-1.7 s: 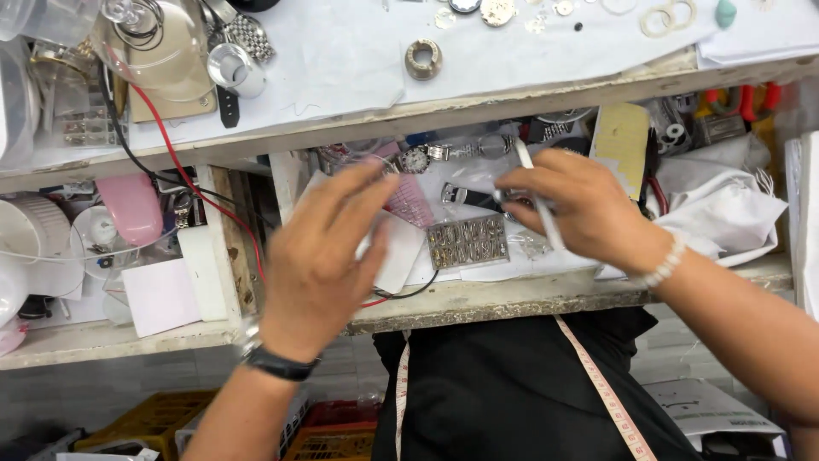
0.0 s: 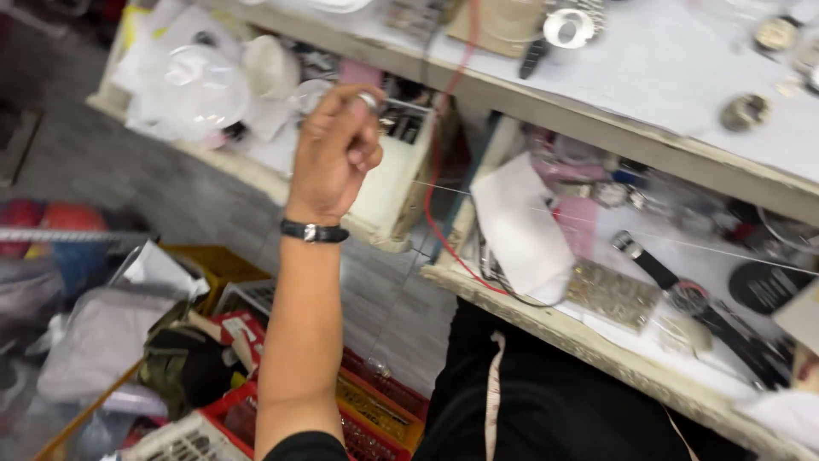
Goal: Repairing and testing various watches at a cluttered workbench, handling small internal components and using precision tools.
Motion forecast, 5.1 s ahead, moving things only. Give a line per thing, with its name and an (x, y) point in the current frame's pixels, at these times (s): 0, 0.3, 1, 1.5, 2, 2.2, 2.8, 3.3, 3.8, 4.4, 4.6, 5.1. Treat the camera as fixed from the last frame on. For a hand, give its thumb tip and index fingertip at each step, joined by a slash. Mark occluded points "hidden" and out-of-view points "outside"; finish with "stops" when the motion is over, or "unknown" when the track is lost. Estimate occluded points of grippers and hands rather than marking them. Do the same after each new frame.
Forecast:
metal tweezers: hidden hidden (586, 268) (638, 318) (765, 359) outside outside outside outside outside outside outside
round metal movement holder: (743, 113) (743, 113) (743, 113) (743, 113) (743, 113) (743, 113) (781, 110) stops
small spool of clear thread: (367, 101) (601, 300) (254, 102) hidden hidden hidden hidden hidden hidden hidden hidden hidden
left hand: (356, 106)/(370, 102) (586, 301)/(609, 300) (264, 103)/(270, 97) (305, 122)/(292, 121) (432, 130)/(431, 109) (720, 171)/(715, 108) (801, 116)/outside (801, 129)/outside (802, 129)/outside (803, 127)/outside (802, 131)/outside (791, 132)/outside

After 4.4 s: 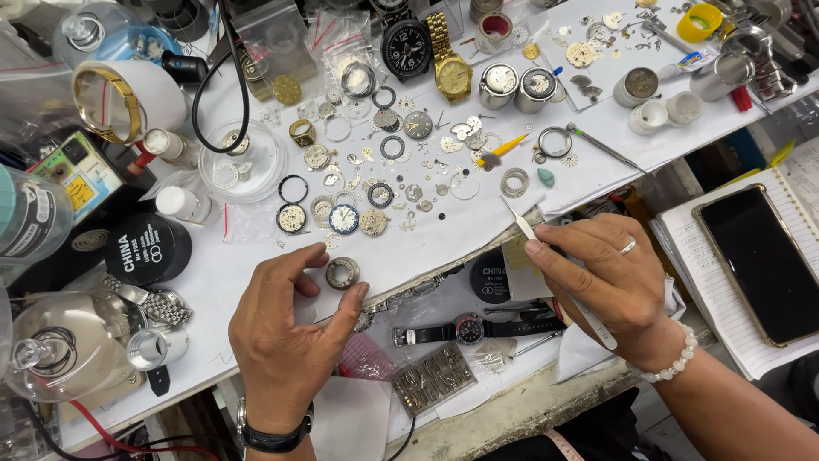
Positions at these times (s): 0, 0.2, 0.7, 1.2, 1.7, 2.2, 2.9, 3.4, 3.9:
metal tweezers: (561, 274) (588, 268) (695, 124) (532, 280) (486, 273) (492, 270) (494, 267) (518, 266) (517, 285)
left hand: (356, 282)/(318, 251) (358, 284)/(320, 250) (357, 285)/(319, 251) (354, 278)/(321, 250) (346, 275)/(313, 250) (375, 289)/(323, 264) (368, 281)/(337, 254) (357, 267)/(322, 246) (368, 263)/(322, 239)
right hand: (545, 249)/(530, 248) (566, 235)/(556, 231) (657, 98)/(659, 88) (502, 260)/(496, 246) (467, 278)/(465, 266) (469, 278)/(471, 260) (469, 273)/(474, 260) (497, 270)/(503, 233) (500, 267)/(489, 260)

